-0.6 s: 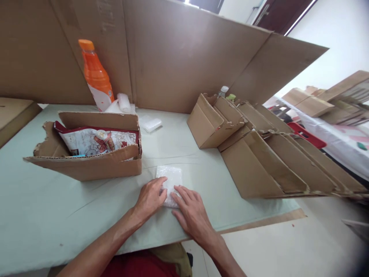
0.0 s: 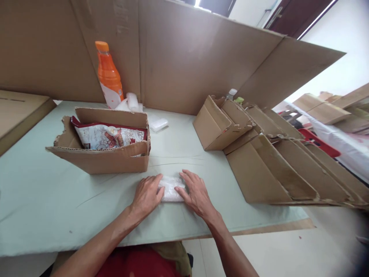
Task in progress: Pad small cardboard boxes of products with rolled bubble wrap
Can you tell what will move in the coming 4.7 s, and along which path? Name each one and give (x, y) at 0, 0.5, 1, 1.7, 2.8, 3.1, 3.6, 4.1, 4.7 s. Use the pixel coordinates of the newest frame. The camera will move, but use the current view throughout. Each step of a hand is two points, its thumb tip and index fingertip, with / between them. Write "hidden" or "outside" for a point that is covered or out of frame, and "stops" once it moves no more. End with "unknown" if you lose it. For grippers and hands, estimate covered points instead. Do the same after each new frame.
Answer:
bubble wrap piece: (172, 189) (170, 207) (156, 107) (96, 136) (133, 143) (112, 162) (86, 145) hidden hidden
cardboard box with white and blue snack bags: (105, 145) (105, 145) (105, 145) (86, 127) (131, 142) (97, 158) (47, 143) outside outside
left hand: (161, 187)/(164, 179) (159, 210)/(166, 184) (74, 157)/(54, 132) (70, 152)/(61, 132) (112, 170)/(103, 154) (105, 198)/(72, 177) (79, 176)/(40, 159) (9, 114)/outside (12, 101)/outside
right hand: (176, 187)/(177, 177) (176, 208)/(173, 193) (156, 122)/(160, 115) (118, 137)/(112, 138) (161, 157)/(165, 152) (150, 167)/(154, 154) (120, 147)/(126, 133) (111, 152)/(106, 145) (112, 153)/(106, 149)

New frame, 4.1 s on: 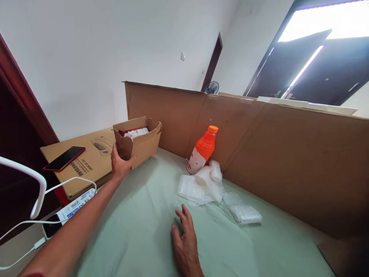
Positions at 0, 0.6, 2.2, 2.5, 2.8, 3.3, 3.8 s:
cardboard box with white and blue snack bags: (138, 142) (138, 134) (139, 138) stops
left hand: (134, 157)/(115, 143) (137, 146)/(122, 135) unknown
right hand: (176, 225)/(174, 211) (176, 226)/(172, 216) outside unknown

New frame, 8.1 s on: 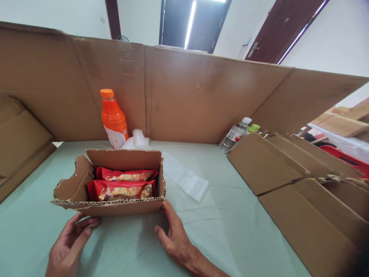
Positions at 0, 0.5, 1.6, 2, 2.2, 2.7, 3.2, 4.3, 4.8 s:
cardboard box with red snack packs: (115, 187) (119, 186) (128, 183) (128, 184) (129, 186) (129, 183) (123, 182) stops
bubble wrap strip: (189, 182) (189, 182) (189, 182) (189, 182) (189, 182) (189, 182) (189, 182) (183, 232) (176, 262)
left hand: (89, 223)/(84, 212) (88, 227)/(87, 213) (94, 228)/(91, 206) (90, 229)/(88, 212) (90, 229)/(87, 216) (93, 234)/(91, 211) (90, 228)/(89, 207) (90, 261)/(73, 232) outside
right hand: (158, 229)/(161, 199) (159, 224)/(160, 198) (159, 220)/(161, 195) (162, 218)/(164, 198) (163, 216)/(164, 198) (163, 217)/(165, 199) (181, 195)/(171, 186) (208, 260)/(197, 241) outside

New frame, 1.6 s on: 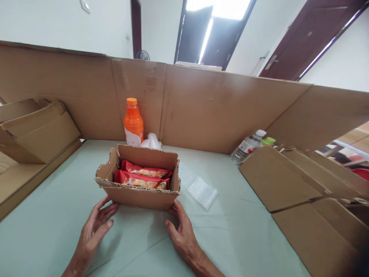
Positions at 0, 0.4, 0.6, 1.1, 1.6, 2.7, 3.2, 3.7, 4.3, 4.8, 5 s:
bubble wrap strip: (199, 189) (199, 189) (199, 189) (199, 189) (199, 189) (192, 232) (183, 261) (182, 263) (182, 272) (181, 266) (180, 259)
left hand: (111, 217)/(108, 198) (107, 218)/(105, 203) (107, 217)/(105, 206) (109, 222)/(107, 203) (109, 216)/(107, 198) (109, 242)/(97, 215) outside outside/(165, 258) outside/(170, 270) outside/(169, 261) outside/(165, 260)
right hand: (168, 221)/(170, 197) (170, 220)/(173, 201) (171, 218)/(173, 201) (171, 219)/(173, 202) (190, 200)/(181, 189) (216, 263)/(205, 243) outside outside (183, 250)/(178, 228) outside outside

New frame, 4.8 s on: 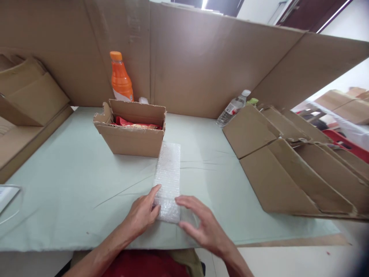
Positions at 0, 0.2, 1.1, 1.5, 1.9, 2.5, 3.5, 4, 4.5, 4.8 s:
cardboard box with red snack packs: (133, 130) (133, 130) (133, 130) (133, 130) (133, 130) (133, 130) (133, 130) (135, 155) (127, 171) (128, 170)
bubble wrap strip: (168, 187) (167, 182) (167, 181) (165, 192) (163, 199) (162, 198) (174, 189) (165, 181) (149, 166) (121, 171)
left hand: (157, 204)/(160, 185) (155, 202)/(156, 183) (154, 207)/(157, 187) (150, 204)/(154, 186) (147, 210)/(153, 191) (148, 207)/(144, 189) (122, 148)/(121, 128) (102, 166)/(111, 168) (81, 193)/(91, 192) (80, 194)/(90, 193)
right hand: (179, 217)/(173, 199) (175, 213)/(165, 207) (172, 208)/(165, 201) (178, 214)/(174, 204) (172, 215)/(167, 204) (167, 204)/(164, 195) (180, 193)/(177, 189) unknown

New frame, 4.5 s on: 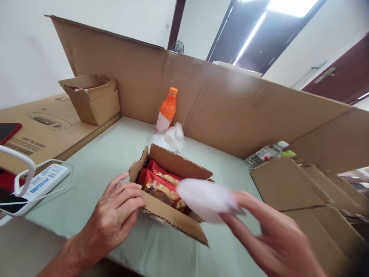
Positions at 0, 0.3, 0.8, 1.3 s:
cardboard box with red snack packs: (168, 192) (170, 192) (172, 187) (177, 191)
bubble wrap strip: (206, 199) (161, 190) (153, 192) (161, 191)
left hand: (135, 202)/(147, 205) (135, 203)/(147, 206) (139, 198)/(151, 200) (143, 191)/(154, 190)
right hand: (227, 213)/(219, 206) (172, 192)/(173, 194) (163, 187)/(163, 195) (169, 193)/(166, 194)

